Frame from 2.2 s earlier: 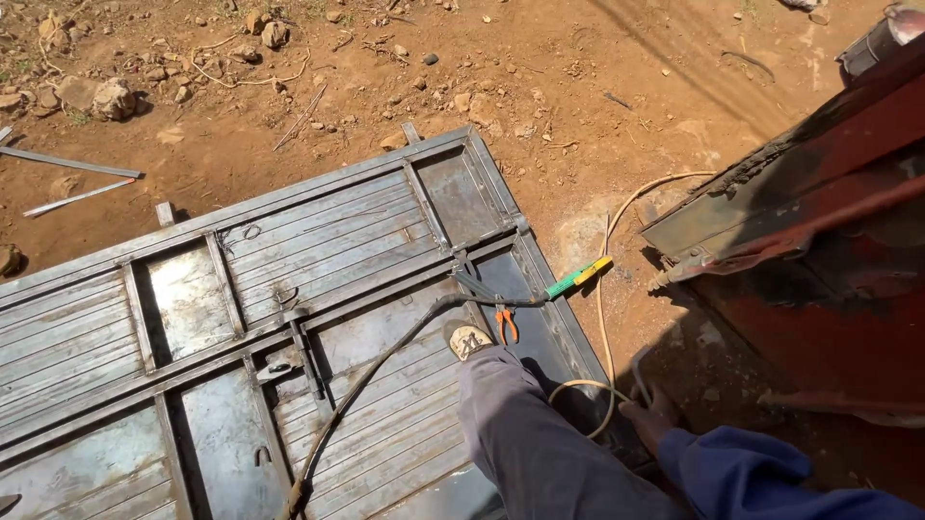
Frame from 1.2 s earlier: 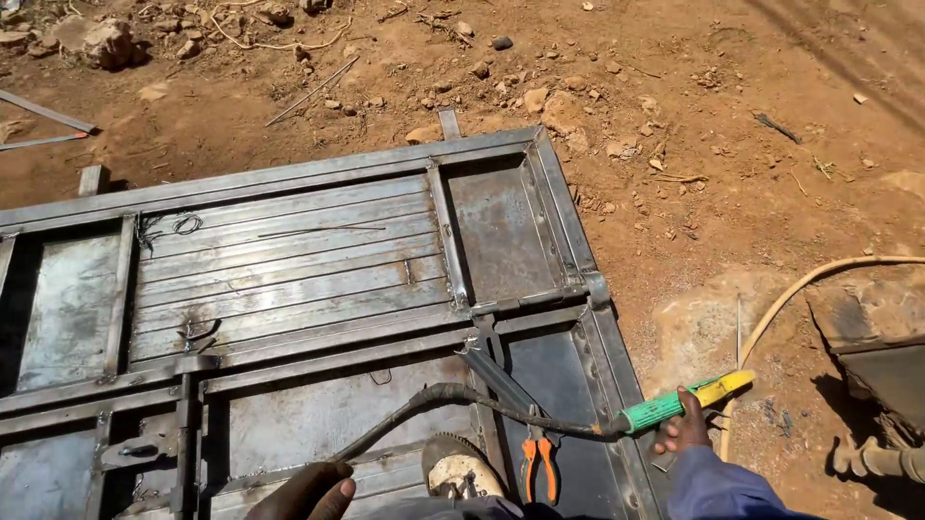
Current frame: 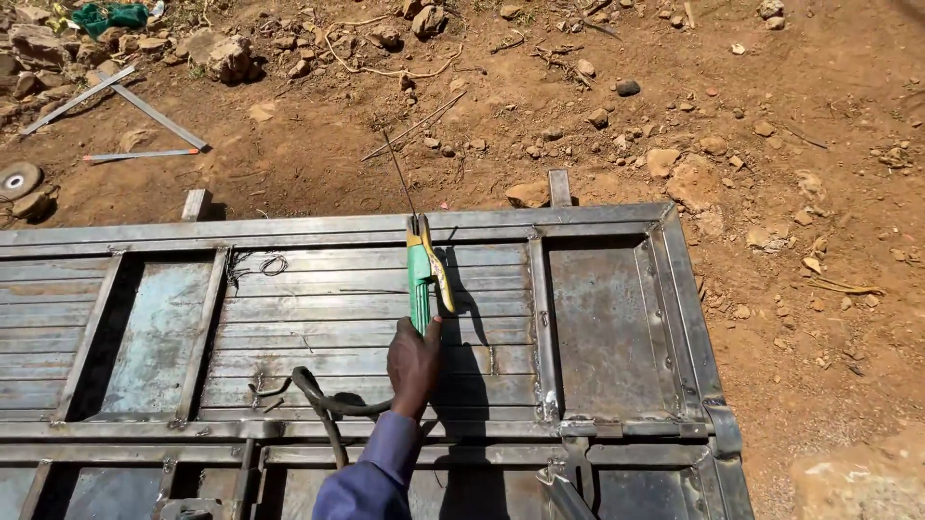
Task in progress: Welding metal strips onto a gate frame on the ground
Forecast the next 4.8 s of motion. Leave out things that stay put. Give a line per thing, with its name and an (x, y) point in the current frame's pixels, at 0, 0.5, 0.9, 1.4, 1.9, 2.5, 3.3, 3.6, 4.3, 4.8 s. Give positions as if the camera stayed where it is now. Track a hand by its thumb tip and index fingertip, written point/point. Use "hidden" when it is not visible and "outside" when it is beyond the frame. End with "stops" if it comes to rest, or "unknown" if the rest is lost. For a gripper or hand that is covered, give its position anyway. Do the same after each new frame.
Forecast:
green and yellow electrode holder: (421, 274) (438, 255) (447, 256) stops
bent flat metal strip: (598, 474) outside outside outside outside outside (524, 396) (518, 404) (537, 382) (567, 374)
short angle iron piece: (569, 498) (569, 498) (569, 498) outside outside outside stops
slotted metal hasp: (580, 465) (580, 465) (580, 465) (580, 465) (576, 481) (587, 473) (575, 385) (572, 388) (601, 448) (585, 477)
left hand: (433, 317)/(417, 332) (451, 290)/(423, 292) (603, 519)/(599, 515) outside outside outside (523, 403)/(527, 396) (514, 406)/(518, 402) (533, 390)/(537, 385) (562, 377)/(565, 374)

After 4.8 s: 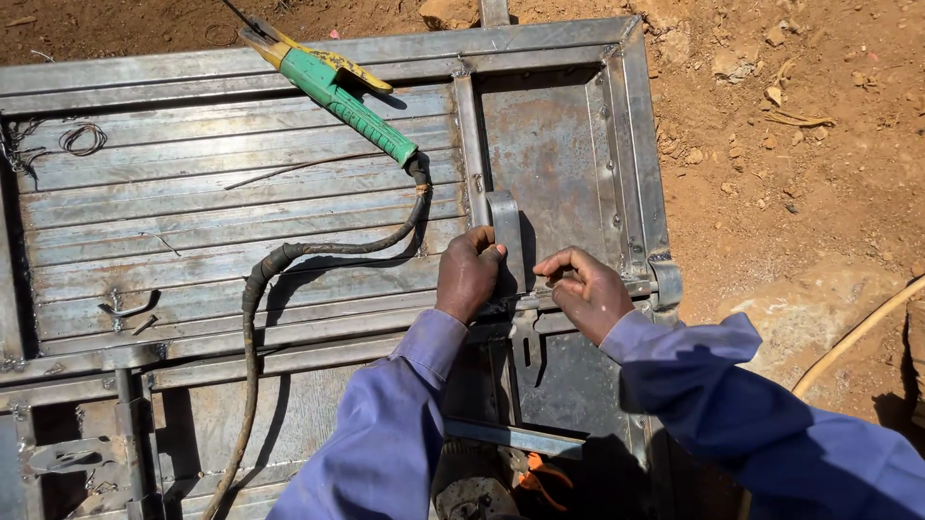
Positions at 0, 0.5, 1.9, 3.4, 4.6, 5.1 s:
green and yellow electrode holder: (338, 100) (338, 100) (338, 100) (338, 100) (68, 358) (264, 422)
left hand: (500, 247)/(504, 243) (483, 247)/(474, 245) (411, 329)/(419, 341) (380, 126)/(355, 125) (80, 346)/(79, 308) unknown
right hand: (551, 292)/(539, 271) (502, 236)/(505, 238) (507, 244)/(504, 242) (505, 239)/(505, 240) (512, 242)/(522, 234) (502, 239)/(516, 232)

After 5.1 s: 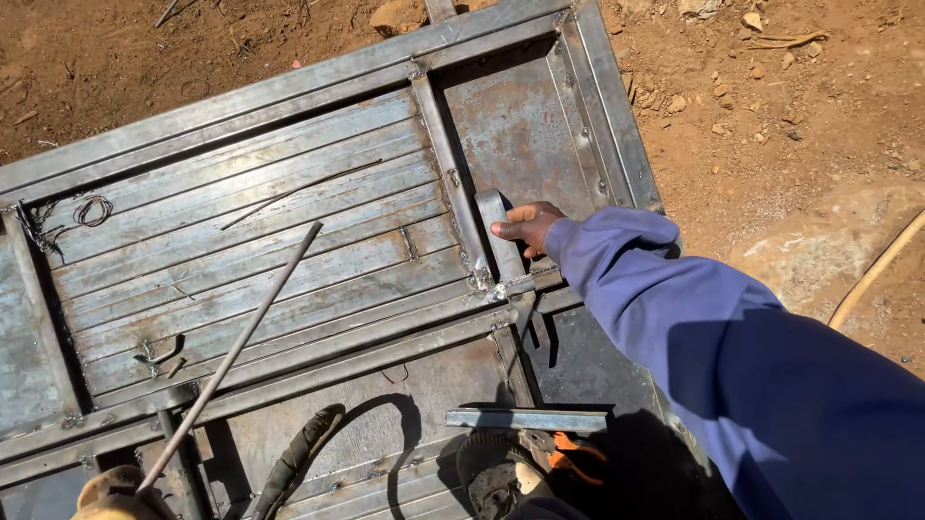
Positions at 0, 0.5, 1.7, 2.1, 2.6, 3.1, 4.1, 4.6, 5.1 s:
green and yellow electrode holder: (267, 448) (423, 473) (473, 438) (483, 427) (489, 429) (496, 428) (485, 431) stops
right hand: (490, 230)/(506, 220) (492, 234)/(507, 221) (494, 235)/(508, 223) (494, 234)/(507, 224) (495, 234)/(510, 224) (495, 234)/(509, 223) (496, 234)/(509, 224) (497, 232)/(513, 216) (496, 235)/(524, 215)

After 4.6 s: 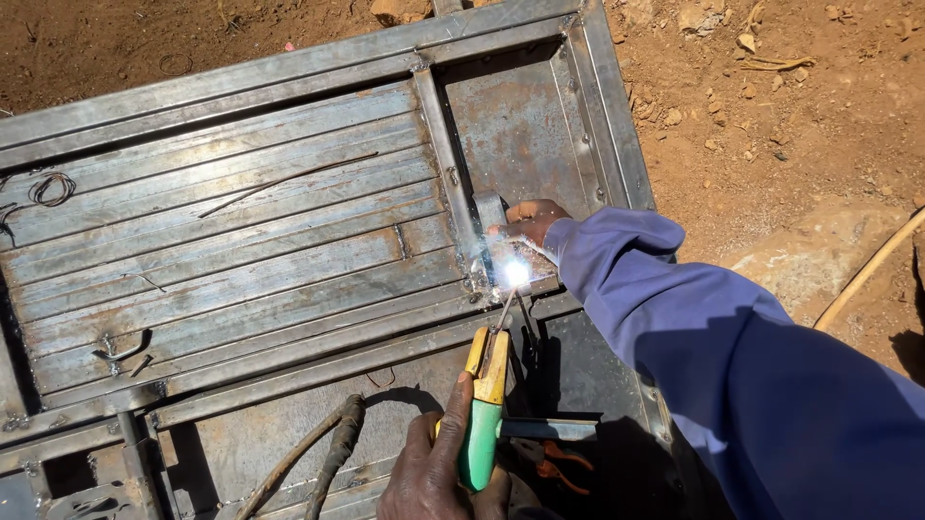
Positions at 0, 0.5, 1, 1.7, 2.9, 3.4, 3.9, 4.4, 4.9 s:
right hand: (493, 230)/(508, 215) (492, 233)/(520, 214) (491, 233)/(521, 214) stops

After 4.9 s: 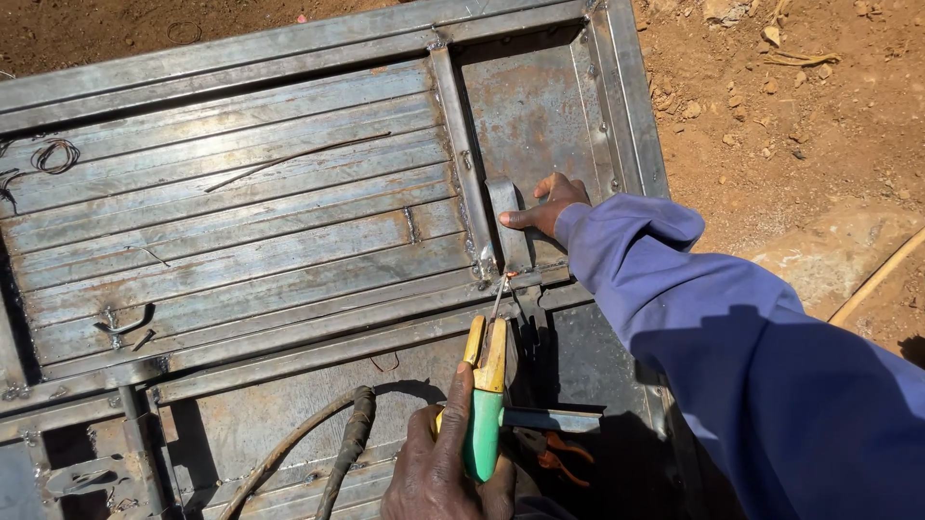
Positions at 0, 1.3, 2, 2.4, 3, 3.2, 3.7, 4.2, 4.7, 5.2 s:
green and yellow electrode holder: (484, 419) (368, 97) (389, 104) (368, 79) (379, 90) (382, 88) (370, 87) (375, 95) (358, 57) (377, 69)
left hand: (512, 467)/(460, 366) (422, 122)/(414, 80) (410, 130)/(425, 90) (379, 110)/(408, 64) (388, 122)/(416, 83) (390, 126)/(418, 85) (367, 115)/(409, 79) (374, 119)/(414, 86) (358, 91)/(393, 46) (376, 95)/(413, 65)
right hand: (503, 219)/(539, 199) (505, 222)/(554, 180) (504, 227)/(557, 182) (502, 226)/(557, 181) (503, 227)/(557, 181) (505, 229)/(558, 183) (508, 224)/(561, 186) (508, 224)/(562, 190) (587, 148)/(648, 114) (576, 169)/(660, 91)

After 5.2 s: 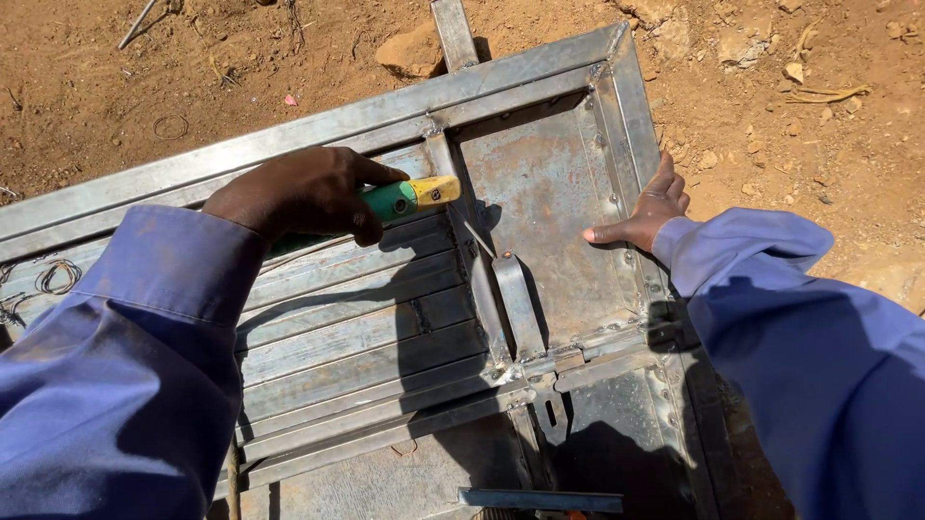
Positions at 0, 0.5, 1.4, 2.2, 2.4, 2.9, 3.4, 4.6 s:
green and yellow electrode holder: (373, 207) (382, 205) (381, 209) (383, 212) (380, 211) (383, 208) (389, 211) (390, 220)

